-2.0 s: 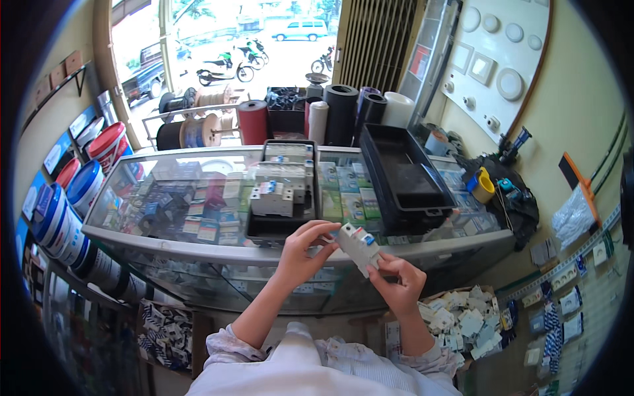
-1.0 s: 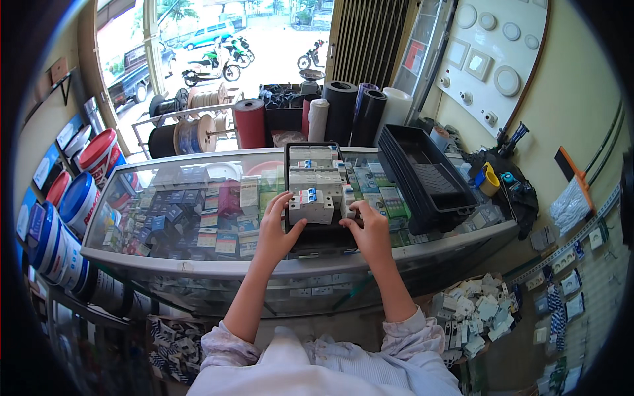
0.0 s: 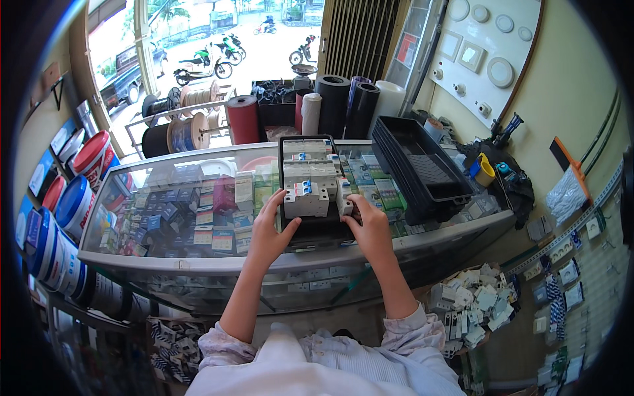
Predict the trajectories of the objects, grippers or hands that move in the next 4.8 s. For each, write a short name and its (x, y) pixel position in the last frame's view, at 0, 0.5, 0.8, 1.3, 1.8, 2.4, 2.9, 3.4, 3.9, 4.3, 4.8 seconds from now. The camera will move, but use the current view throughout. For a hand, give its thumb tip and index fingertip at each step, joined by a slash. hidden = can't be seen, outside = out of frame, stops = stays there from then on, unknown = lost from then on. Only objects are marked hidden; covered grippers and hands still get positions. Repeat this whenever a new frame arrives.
left hand: (297, 221)/(284, 191) (319, 230)/(314, 207) (413, 262)/(421, 244) (472, 303)/(479, 292) (460, 307)/(469, 303) (464, 314)/(471, 308) (463, 324)/(471, 311) (464, 324)/(470, 314) (470, 306)/(475, 298) (467, 296)/(472, 289) (459, 288)/(462, 280)
right hand: (345, 219)/(351, 201) (375, 227)/(383, 209) (450, 252)/(457, 241) (489, 321)/(495, 313) (471, 329)/(477, 320) (461, 333)/(474, 316) (465, 328)/(473, 319) (505, 299)/(509, 294) (487, 272)/(492, 270) (488, 273)/(493, 271) (479, 278)/(484, 284)

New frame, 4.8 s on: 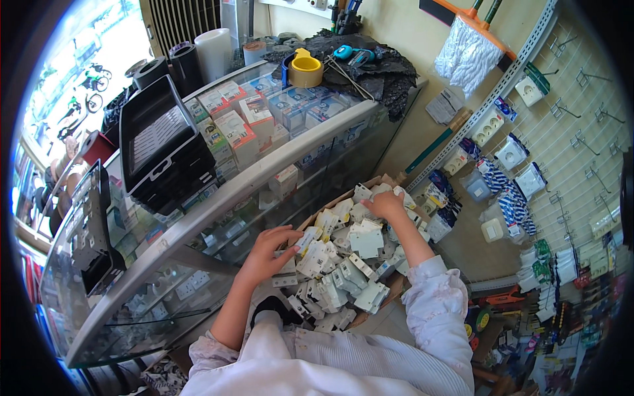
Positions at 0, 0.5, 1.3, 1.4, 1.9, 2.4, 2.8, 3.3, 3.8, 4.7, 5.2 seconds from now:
slim white circuit breaker with blue switch: hidden hidden hidden hidden hidden (361, 200) (361, 200) (364, 191) (379, 217) (295, 217) (292, 224)
grey-white circuit breaker: hidden hidden (366, 199) (371, 200) (387, 224) (341, 259) (346, 242) (354, 242) hidden hidden hidden
left hand: (298, 251)/(301, 237) (298, 253)/(300, 239) (290, 250)/(293, 236) (290, 251)/(293, 235) (323, 261)/(321, 228) (338, 270)/(330, 246) (351, 251)/(340, 231) (357, 239)/(344, 228) (363, 226)/(354, 188) (291, 226)/(281, 214) (288, 231)/(275, 215)
right hand: (362, 205)/(378, 206) (356, 201)/(369, 200) (363, 201)/(375, 201) (372, 197)/(383, 191) (387, 231)/(396, 212) (346, 267)/(364, 249) (364, 225)/(370, 201) (367, 193)/(374, 186) (381, 215)/(384, 201) (378, 214)/(369, 205) (334, 224)/(330, 201)

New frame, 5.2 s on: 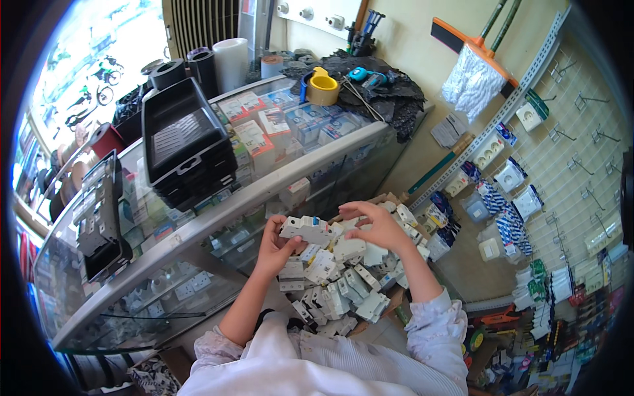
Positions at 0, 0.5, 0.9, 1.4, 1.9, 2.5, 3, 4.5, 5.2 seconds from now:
slim white circuit breaker with blue switch: (307, 231) (210, 236) (96, 257) (100, 258) (101, 268) (89, 271) hidden hidden hidden
left hand: (301, 238)/(290, 222) (212, 247)/(199, 230) (104, 269)/(88, 254) (98, 263)/(94, 253) (100, 269)/(100, 264) (169, 284)/(169, 279) (325, 267)/(335, 260) (359, 251)/(365, 239) (309, 250)/(311, 232)
right hand: (345, 234)/(343, 212) (245, 240)/(240, 223) (123, 255)/(114, 240) (119, 249)/(115, 239) (116, 258)/(114, 250) (176, 284)/(173, 270) (395, 294)/(393, 287) (443, 216)/(444, 209) (404, 248)/(401, 240)

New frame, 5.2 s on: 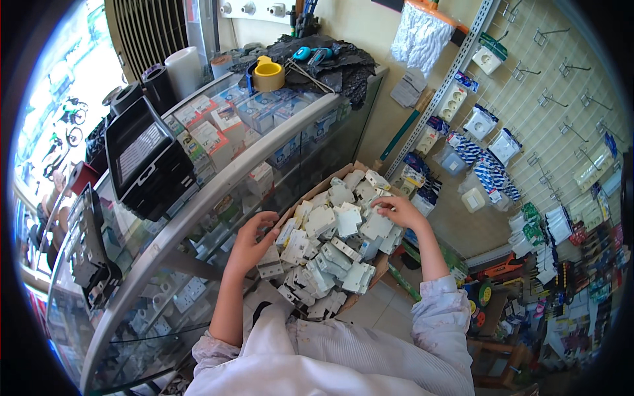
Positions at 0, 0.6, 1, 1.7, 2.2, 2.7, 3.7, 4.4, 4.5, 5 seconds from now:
white circuit breaker: (321, 220) (321, 220) (322, 223) (340, 197) (342, 192) (342, 192) hidden hidden hidden hidden
wide grey multi-pole circuit breaker: (269, 261) (269, 261) (270, 260) (264, 258) (250, 252) (267, 240) (307, 215) (320, 217) stops
left hand: (277, 234)/(276, 216) (271, 257)/(264, 230) (273, 282)/(260, 239) (268, 279)/(255, 242) (256, 272)/(237, 237) unknown
right hand: (377, 213)/(373, 206) (329, 241)/(323, 207) (328, 239)/(315, 213) (343, 209)/(339, 189) (347, 204)/(345, 186) (341, 209)/(344, 185) (360, 238)/(361, 227) (328, 295)/(319, 277) (330, 294)/(324, 278) (334, 292)/(332, 285)

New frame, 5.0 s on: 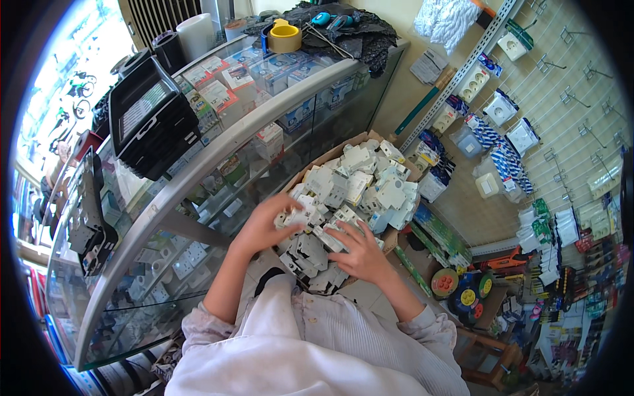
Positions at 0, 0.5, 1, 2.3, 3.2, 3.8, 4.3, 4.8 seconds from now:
slim white circuit breaker with blue switch: hidden hidden hidden (86, 211) (86, 211) (86, 211) (86, 211) (106, 200)
slim white circuit breaker with blue switch: hidden hidden hidden (92, 260) (92, 260) (92, 260) (92, 260) (115, 240)
slim white circuit breaker with blue switch: hidden hidden (320, 244) (196, 224) (91, 251) (89, 251) (96, 242) (114, 231)
left hand: (302, 234)/(302, 202) (294, 275)/(301, 241) (302, 240)/(302, 228) (167, 254)/(172, 236) (92, 271)/(83, 257) (89, 256)/(86, 251) (91, 256)/(87, 248) (91, 234)/(100, 223)
right hand: (339, 263)/(337, 256) (325, 274)/(326, 253) (329, 262)/(332, 252) (213, 226)/(205, 210) (104, 243)/(93, 234) (93, 254)/(84, 243) (90, 242)/(83, 229) (106, 195)/(123, 187)

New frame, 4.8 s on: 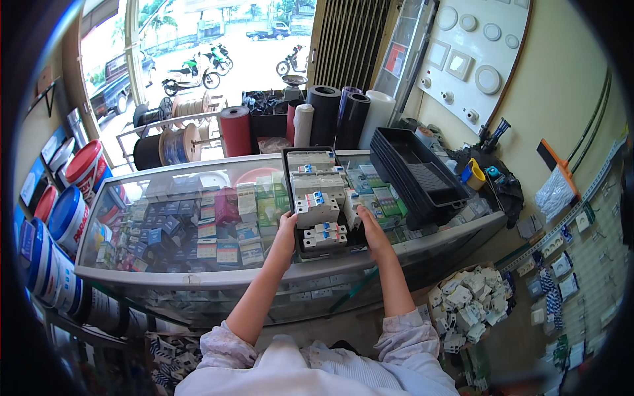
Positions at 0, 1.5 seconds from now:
slim white circuit breaker with blue switch: (353, 208) (353, 227)
slim white circuit breaker with blue switch: (325, 241) (318, 262)
slim white circuit breaker with blue switch: (324, 232) (318, 253)
right hand: (361, 205)/(355, 207) (362, 210)/(345, 218)

